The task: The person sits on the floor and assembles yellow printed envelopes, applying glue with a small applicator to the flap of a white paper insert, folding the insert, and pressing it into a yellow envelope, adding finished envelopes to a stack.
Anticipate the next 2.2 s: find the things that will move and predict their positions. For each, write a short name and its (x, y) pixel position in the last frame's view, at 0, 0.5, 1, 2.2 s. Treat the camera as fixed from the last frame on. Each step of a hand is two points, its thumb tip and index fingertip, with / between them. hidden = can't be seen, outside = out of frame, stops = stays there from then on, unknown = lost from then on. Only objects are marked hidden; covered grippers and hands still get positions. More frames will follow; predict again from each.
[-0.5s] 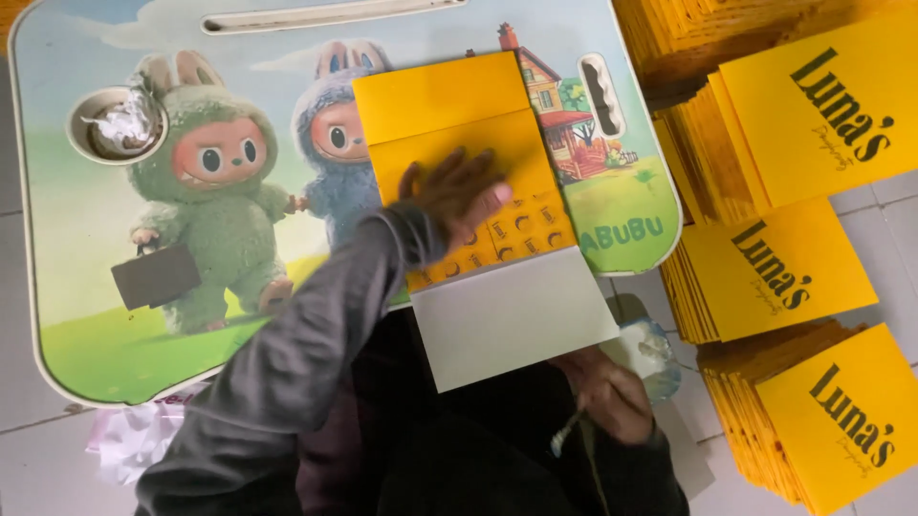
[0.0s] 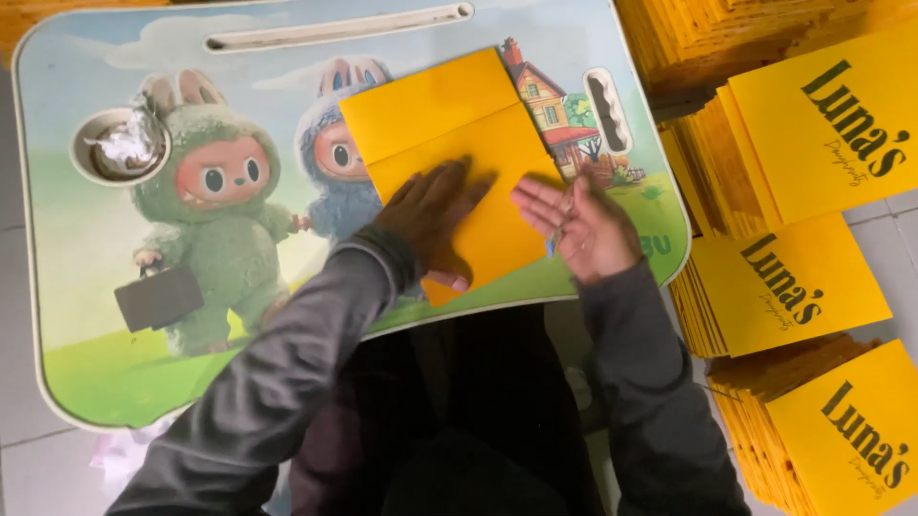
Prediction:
yellow paper envelope: (455, 172) (468, 185) (475, 200) (468, 192)
small glue applicator: (558, 234) (603, 282) (652, 431) (540, 201)
left hand: (472, 288)/(491, 176) (511, 268)/(506, 215) (520, 274)/(517, 245) (533, 282)/(558, 262)
right hand: (584, 179)/(563, 203) (666, 262)/(640, 259) (665, 462)/(668, 457) (540, 201)/(540, 200)

